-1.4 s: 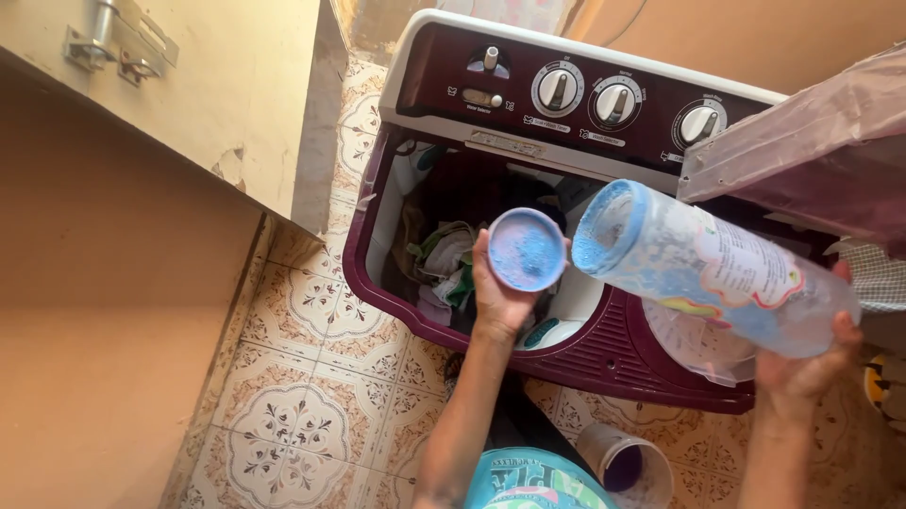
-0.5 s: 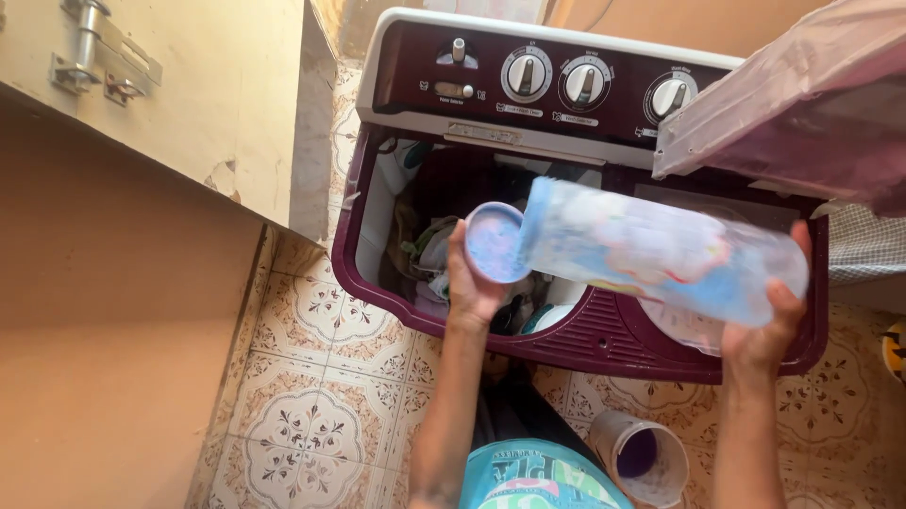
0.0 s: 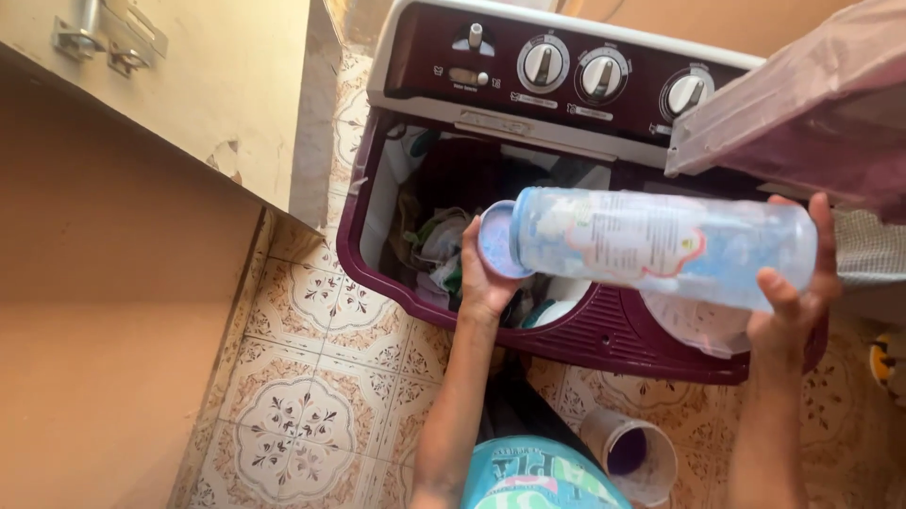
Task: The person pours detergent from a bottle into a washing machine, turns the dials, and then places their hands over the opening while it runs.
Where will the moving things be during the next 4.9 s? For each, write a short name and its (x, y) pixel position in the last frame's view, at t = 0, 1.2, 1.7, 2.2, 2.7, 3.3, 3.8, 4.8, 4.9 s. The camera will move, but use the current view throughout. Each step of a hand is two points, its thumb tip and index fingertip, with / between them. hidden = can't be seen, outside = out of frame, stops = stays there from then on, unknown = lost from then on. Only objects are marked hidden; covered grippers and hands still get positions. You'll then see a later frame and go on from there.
translucent blue detergent bottle: (662, 246) (677, 250) (672, 282) (868, 436) outside outside stops
pink bottle cap: (501, 239) (513, 242) (613, 223) outside outside outside stops
plastic-covered spin tub lid: (804, 113) (804, 113) (804, 113) (804, 113) (804, 113) (804, 113) (867, 136) (736, 305) (736, 305)
left hand: (472, 223)/(509, 215) (473, 230)/(507, 217) (636, 259)/(619, 172) outside outside outside outside (601, 183)/(600, 172) (574, 145)/(568, 131)
right hand: (770, 284)/(823, 213) (778, 304)/(784, 256) (766, 340)/(745, 298) outside outside outside outside (653, 253)/(648, 242) (618, 232)/(614, 221)

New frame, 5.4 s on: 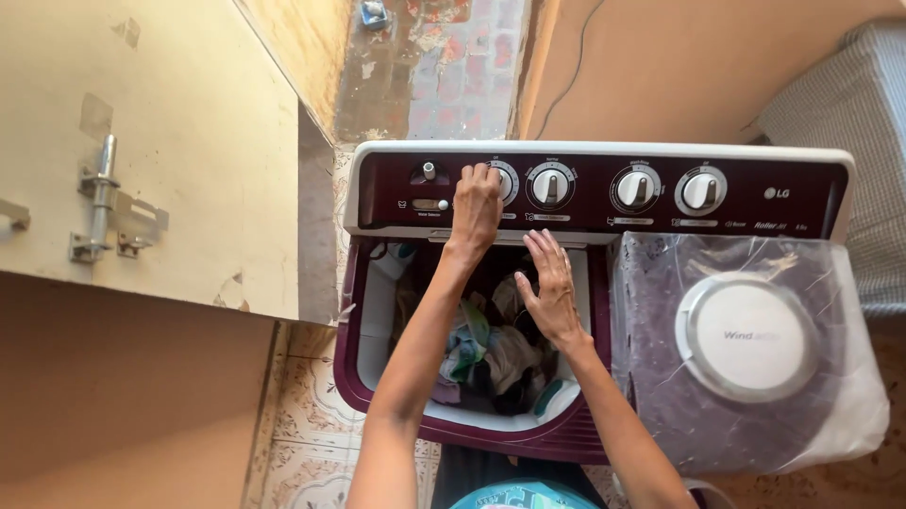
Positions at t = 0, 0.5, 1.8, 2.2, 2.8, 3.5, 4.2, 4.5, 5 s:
left hand: (491, 195)/(491, 181) (494, 190)/(502, 183) (723, 208)/(695, 197) (697, 195)/(701, 186) (679, 229)/(695, 199) (487, 379)/(466, 359) (491, 392)/(466, 376) stops
right hand: (517, 273)/(527, 235) (518, 271)/(522, 240) (684, 286)/(686, 278) (663, 280)/(708, 256) (660, 280)/(702, 256) (509, 401)/(526, 362) (502, 407)/(524, 368) stops

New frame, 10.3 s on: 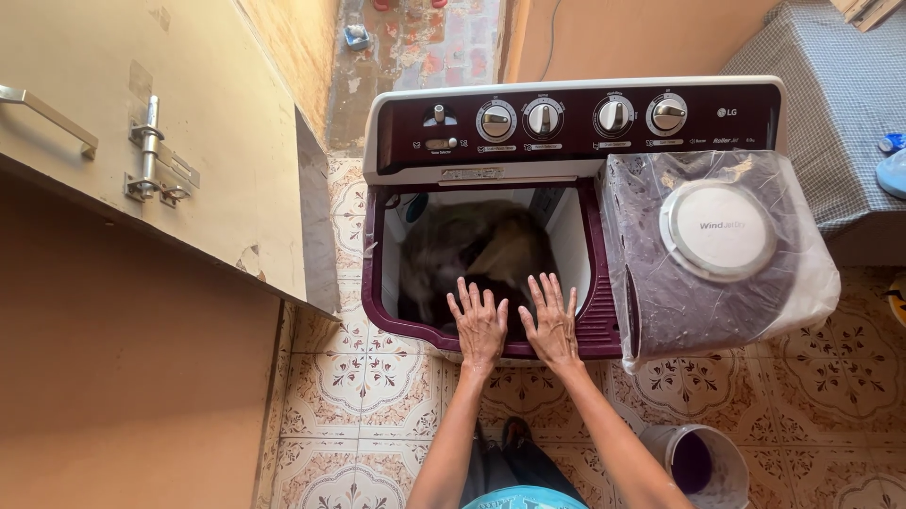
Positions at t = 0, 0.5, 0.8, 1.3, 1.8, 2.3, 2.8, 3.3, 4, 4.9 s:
left hand: (505, 299)/(486, 294) (505, 299)/(486, 295) (505, 299)/(486, 294) (507, 299)/(487, 293) (508, 299)/(488, 293) (520, 303)/(496, 285) (524, 297)/(504, 276) stops

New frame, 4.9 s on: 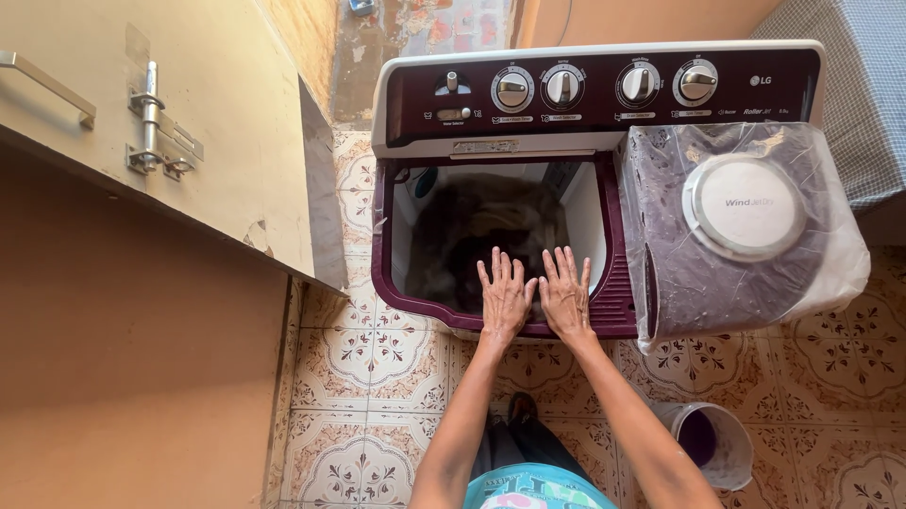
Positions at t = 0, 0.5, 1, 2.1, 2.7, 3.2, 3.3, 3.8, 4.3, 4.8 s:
left hand: (534, 277)/(515, 260) (533, 278)/(514, 259) (532, 278)/(513, 259) (522, 273)/(501, 264) (430, 272)/(418, 247) (305, 241)/(304, 219) (287, 233)/(290, 209) (309, 206)/(294, 192) (345, 153)/(343, 141) (351, 138)/(347, 131)
right hand: (541, 278)/(547, 250) (542, 278)/(547, 251) (541, 278)/(546, 251) (537, 280)/(539, 252) (415, 280)/(416, 244) (320, 259)/(315, 232) (325, 244)/(326, 220) (329, 202)/(333, 184) (360, 144)/(364, 126) (375, 128)/(381, 113)

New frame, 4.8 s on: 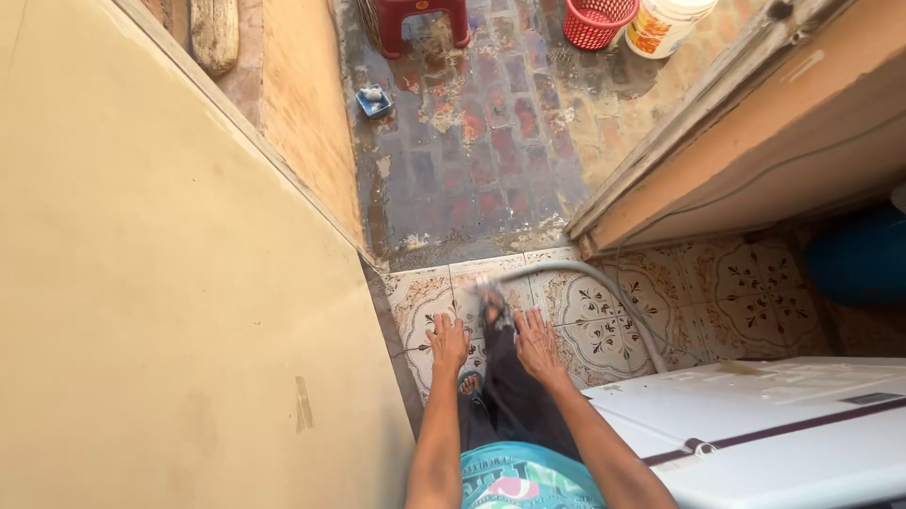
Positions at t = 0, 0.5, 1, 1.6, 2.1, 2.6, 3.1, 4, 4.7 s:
left hand: (467, 334)/(456, 321) (490, 326)/(479, 315) (575, 342)/(569, 313) outside outside outside outside outside outside
right hand: (517, 336)/(516, 310) (513, 339)/(513, 314) (573, 391)/(573, 348) outside outside outside outside outside outside

